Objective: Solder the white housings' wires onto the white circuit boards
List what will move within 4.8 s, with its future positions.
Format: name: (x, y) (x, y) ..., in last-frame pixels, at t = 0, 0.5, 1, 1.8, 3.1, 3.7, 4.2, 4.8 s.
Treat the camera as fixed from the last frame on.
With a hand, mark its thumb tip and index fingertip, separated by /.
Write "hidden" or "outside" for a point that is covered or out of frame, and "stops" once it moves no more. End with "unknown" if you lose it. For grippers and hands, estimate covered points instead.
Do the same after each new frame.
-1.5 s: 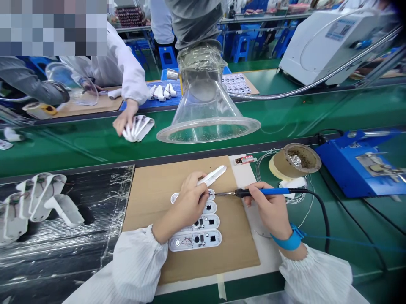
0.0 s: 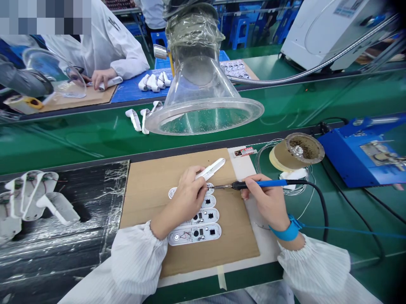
right hand: (245, 178)/(244, 185) (251, 176)/(248, 183) (254, 176)/(251, 182) (246, 179)/(245, 187) (254, 176)/(251, 184) (250, 178)/(248, 185) (245, 179)/(244, 187) (250, 177)/(248, 185)

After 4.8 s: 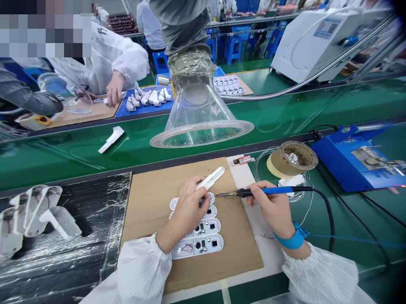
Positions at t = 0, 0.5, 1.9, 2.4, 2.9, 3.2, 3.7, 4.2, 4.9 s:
blue soldering iron: (260, 192) (269, 187) (273, 191) (264, 189) (255, 188) (250, 186) (255, 182) (250, 187) (252, 189)
white plastic housing: (211, 179) (211, 181) (55, 164) stops
white plastic housing: (62, 221) (62, 221) (62, 221) (75, 228) (94, 223) (186, 182) (219, 191) (222, 194) (221, 195)
left hand: (205, 195)/(206, 202) (206, 195)/(206, 201) (142, 182)/(141, 169) (64, 211)/(66, 202) (83, 202)/(86, 210) (162, 193)/(167, 198) (198, 207)/(204, 212) (206, 205)/(211, 207) (205, 208)/(206, 214)
right hand: (250, 185)/(249, 194) (261, 179)/(256, 186) (265, 183)/(260, 189) unknown

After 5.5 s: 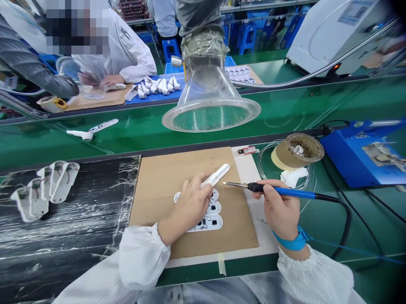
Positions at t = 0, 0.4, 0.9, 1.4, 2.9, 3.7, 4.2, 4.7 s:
blue soldering iron: (274, 189) (267, 190) (260, 191) (258, 190) (261, 190) (274, 191) (273, 191) (268, 192)
right hand: (264, 184)/(258, 183) (256, 186)/(252, 186) (248, 185)/(246, 188) (247, 186)/(245, 189) (251, 186)/(248, 187) (262, 186)/(258, 186) (262, 186)/(258, 186) (256, 187)/(252, 189)

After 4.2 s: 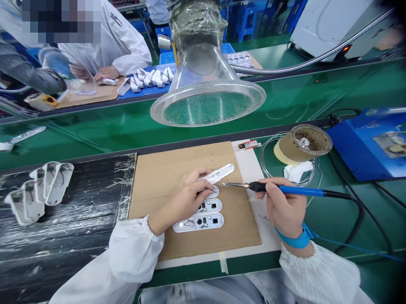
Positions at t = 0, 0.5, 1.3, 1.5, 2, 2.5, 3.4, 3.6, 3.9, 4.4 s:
blue soldering iron: (277, 188) (271, 189) (268, 191) (268, 191) (279, 190) (278, 189) (261, 191) (261, 191) (260, 191) (269, 190)
right hand: (265, 182)/(260, 183) (258, 184)/(254, 186) (256, 186)/(252, 188) (256, 186)/(252, 187) (267, 184)/(263, 185) (266, 184)/(261, 184) (249, 185)/(247, 188) (248, 185)/(246, 188) (248, 186)/(245, 188) (256, 184)/(253, 187)

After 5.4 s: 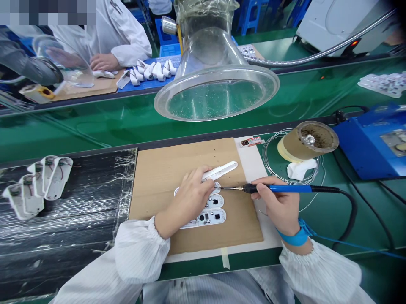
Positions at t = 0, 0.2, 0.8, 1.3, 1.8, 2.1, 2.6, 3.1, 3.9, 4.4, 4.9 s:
blue soldering iron: (269, 188) (268, 188) (267, 188) (266, 189) (268, 190) (273, 188) (280, 186) (270, 188) (266, 189) (271, 188) (281, 186)
right hand: (256, 184)/(253, 186) (256, 184)/(253, 186) (254, 183)/(252, 187) (253, 183)/(250, 187) (254, 184)/(252, 187) (259, 183)/(256, 185) (267, 181)/(262, 183) (256, 182)/(254, 185) (254, 184)/(250, 187) (257, 183)/(255, 185) (268, 181)/(264, 182)

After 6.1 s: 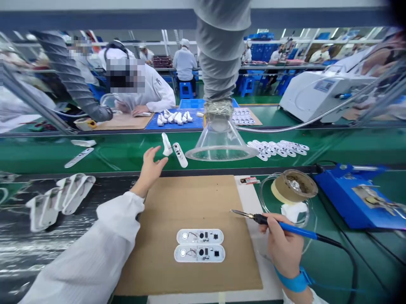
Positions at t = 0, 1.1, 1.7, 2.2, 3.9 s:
blue soldering iron: (281, 225) (290, 228) (295, 228) (301, 231) (304, 229)
white oval circuit board: hidden hidden (233, 153) hidden (204, 221)
left hand: (166, 161)/(163, 151) (215, 157)/(215, 158) (232, 148)/(228, 146) unknown
right hand: (268, 217)/(263, 217) (279, 216)/(274, 214) (289, 216)/(279, 216) (291, 219)/(285, 218) (292, 214)/(288, 209)

